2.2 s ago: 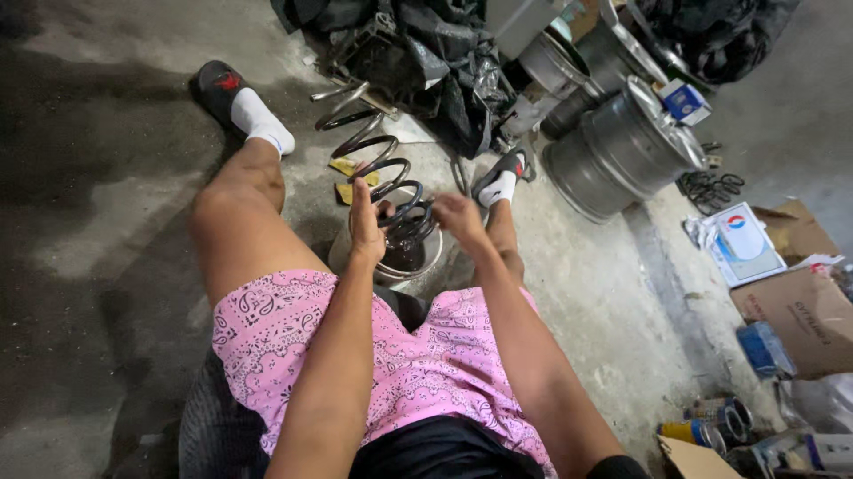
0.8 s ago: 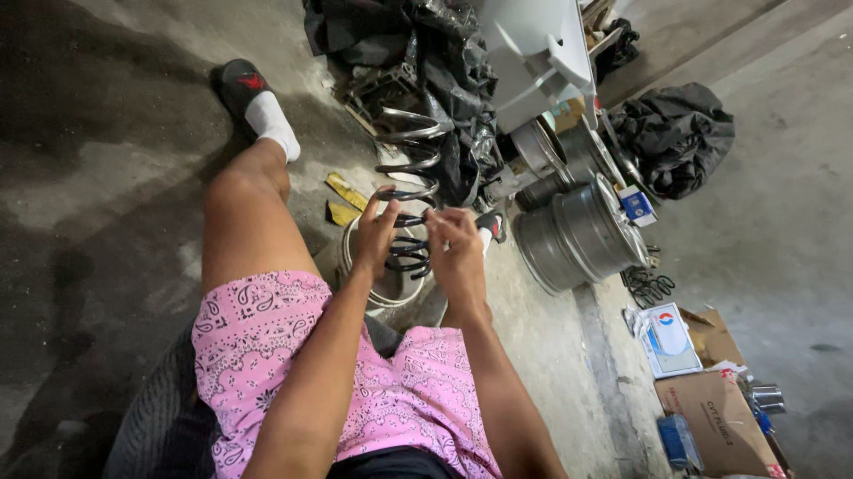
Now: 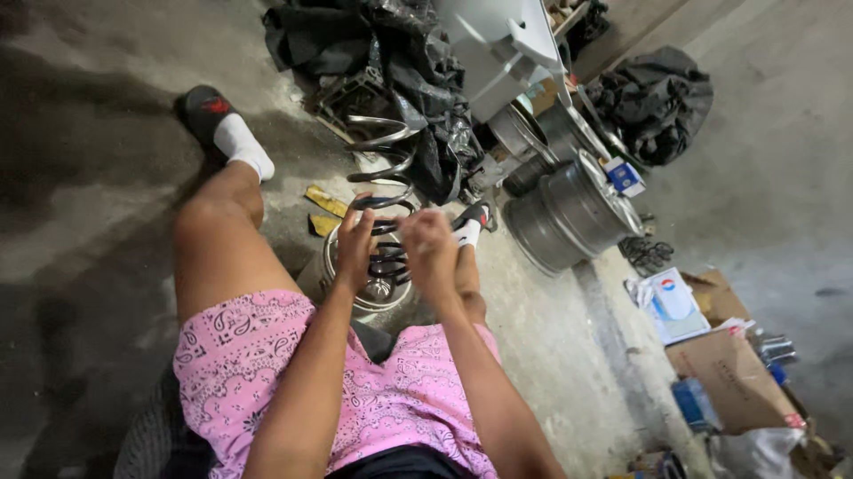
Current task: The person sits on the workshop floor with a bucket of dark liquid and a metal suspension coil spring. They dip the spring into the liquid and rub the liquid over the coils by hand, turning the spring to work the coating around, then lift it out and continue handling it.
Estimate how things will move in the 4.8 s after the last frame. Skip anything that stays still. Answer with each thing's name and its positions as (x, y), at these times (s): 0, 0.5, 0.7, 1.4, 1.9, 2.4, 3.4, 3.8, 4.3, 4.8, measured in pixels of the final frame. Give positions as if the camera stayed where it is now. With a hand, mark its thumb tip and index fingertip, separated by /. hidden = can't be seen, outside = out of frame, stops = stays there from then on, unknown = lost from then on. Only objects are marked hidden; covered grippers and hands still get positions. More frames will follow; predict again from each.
black metal coil spring: (382, 200) (369, 209) (373, 206) (359, 230) (363, 222) (359, 225) (336, 215) (349, 212) (352, 218) (312, 157)
small black scrubbing pad: hidden hidden hidden hidden hidden hidden hidden (402, 294) (423, 278) (419, 231)
left hand: (370, 204)/(371, 188) (354, 206)/(366, 194) (350, 205)/(365, 194) (337, 215)/(366, 228) (341, 214)/(367, 212) (332, 213)/(361, 214) (306, 211)/(347, 224) (322, 211)/(352, 214) (332, 216)/(353, 214) (293, 177)/(310, 177)
right hand: (409, 221)/(410, 221) (391, 223)/(393, 222) (400, 224)/(402, 221) (395, 223)/(395, 223) (402, 215)/(401, 207) (393, 240)/(391, 237) (389, 275)/(382, 291) (385, 274)/(382, 278) (404, 271)/(404, 273) (405, 225)/(401, 229)

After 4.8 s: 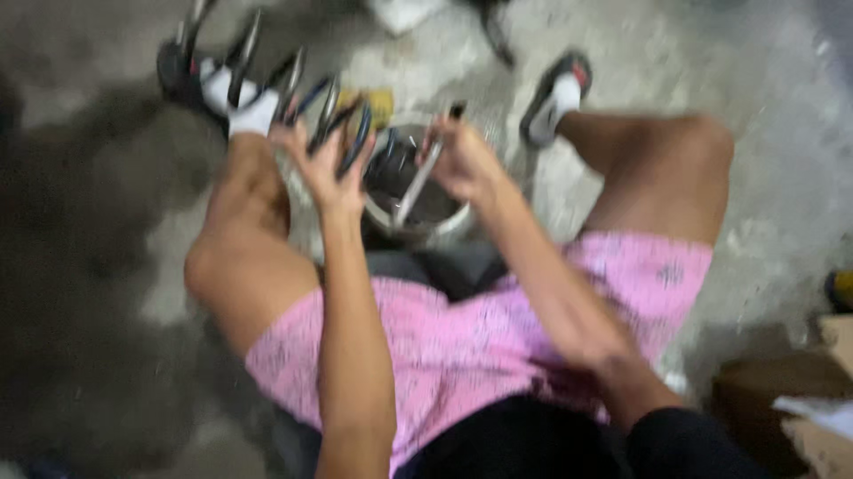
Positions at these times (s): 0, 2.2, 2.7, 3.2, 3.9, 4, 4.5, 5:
black metal coil spring: (283, 90) hidden hidden hidden (675, 259) (686, 266) (680, 271) (633, 290)
white plastic bucket: (416, 180) (744, 269) (675, 290) (700, 290) stops
small black scrubbing pad: (457, 112) (745, 305) (696, 304) (780, 303) (758, 318) (755, 320) (739, 331) (686, 328)
right hand: (436, 113)/(432, 122) (718, 294)/(720, 312) (682, 298)/(673, 308) (757, 307)/(768, 321) (598, 321)/(607, 294) (594, 320)/(609, 296) (735, 324)/(725, 317) (691, 314)/(684, 315)

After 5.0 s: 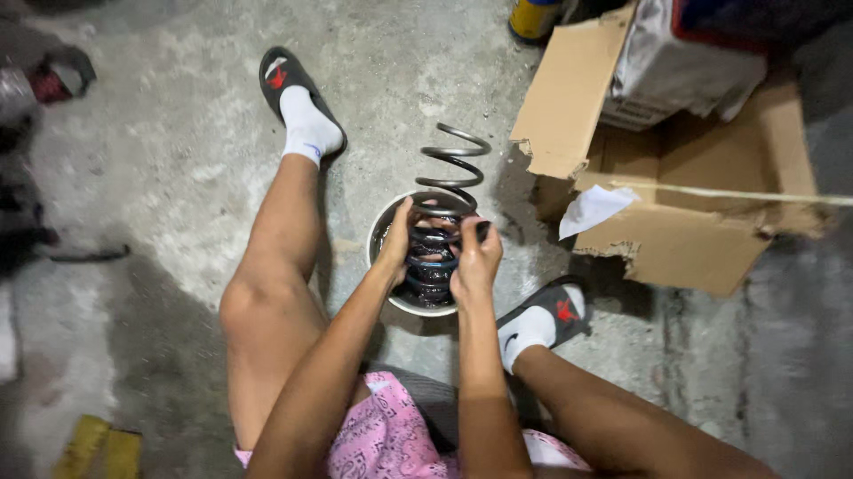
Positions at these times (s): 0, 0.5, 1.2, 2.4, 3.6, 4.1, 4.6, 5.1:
black metal coil spring: (441, 217) (419, 225) (456, 211) (417, 229) (410, 202) stops
small black scrubbing pad: (482, 230) (459, 233) (506, 215) (457, 236) (467, 238) (481, 235) (510, 219) (471, 164)
left hand: (407, 193)/(439, 199) (394, 208)/(428, 223) (442, 204)/(436, 209) (417, 210)/(420, 202) (207, 271)/(223, 265) (235, 273)/(246, 265) (273, 255)/(278, 250) (290, 246)/(294, 243)
right hand: (471, 218)/(471, 222) (448, 225)/(445, 222) (508, 217)/(511, 205) (450, 233)/(456, 229) (472, 240)/(471, 235) (486, 236)/(484, 231) (516, 214)/(515, 210) (468, 169)/(471, 157)

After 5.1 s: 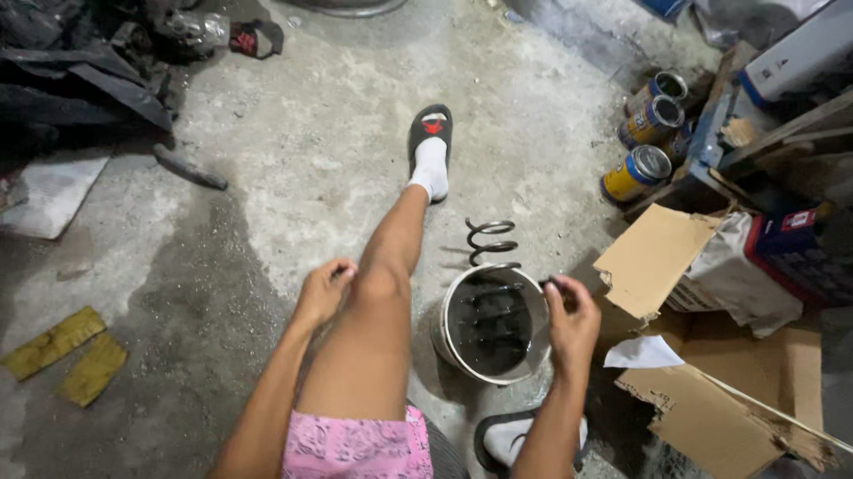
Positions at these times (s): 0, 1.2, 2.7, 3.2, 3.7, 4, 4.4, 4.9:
black metal coil spring: (494, 286) (494, 286) (491, 284) (490, 288) (488, 287) (500, 269) (495, 251) (483, 267)
small black scrubbing pad: (549, 285) (548, 317) (551, 283) (544, 304) (551, 330) (553, 334) (531, 328) (512, 352)
left hand: (356, 270)/(358, 268) (352, 266)/(363, 258) (514, 272)/(513, 241) (507, 264)/(501, 251) (496, 246)/(482, 263) (508, 235)/(492, 254) (502, 221)/(490, 235) (492, 231)/(482, 235)
right hand: (545, 287)/(551, 279) (545, 318)/(549, 306) (550, 291)/(557, 283) (534, 309)/(544, 301) (549, 328)/(559, 327) (554, 326)/(551, 333) (536, 327)/(532, 332) (512, 355)/(517, 354)

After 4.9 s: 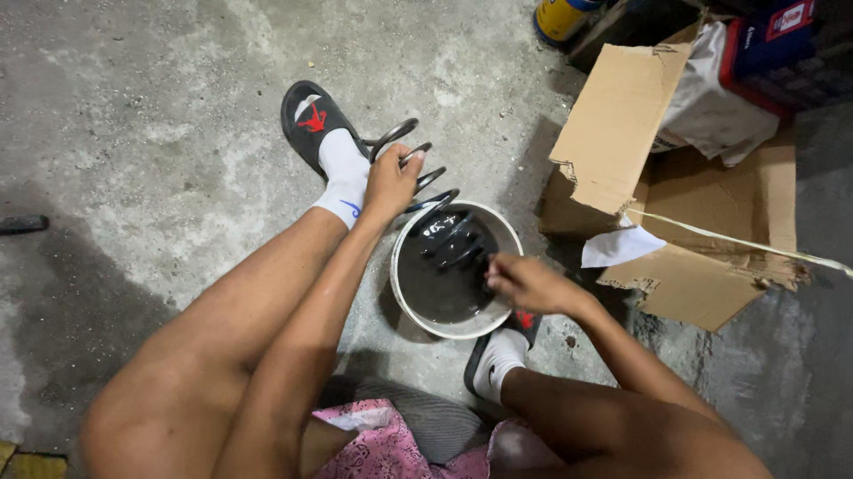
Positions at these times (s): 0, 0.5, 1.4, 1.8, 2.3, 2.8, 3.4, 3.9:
small black scrubbing pad: (489, 275) (463, 279) (468, 180) hidden hidden hidden hidden hidden
left hand: (425, 149)/(415, 156) (424, 152)/(416, 150) (427, 226)/(398, 191) stops
right hand: (490, 280)/(495, 275) (468, 299)/(470, 290) (466, 184)/(462, 172) (455, 195)/(453, 188) (455, 195)/(451, 192) (446, 201)/(442, 197) (452, 192)/(456, 188) (458, 191)/(462, 190)

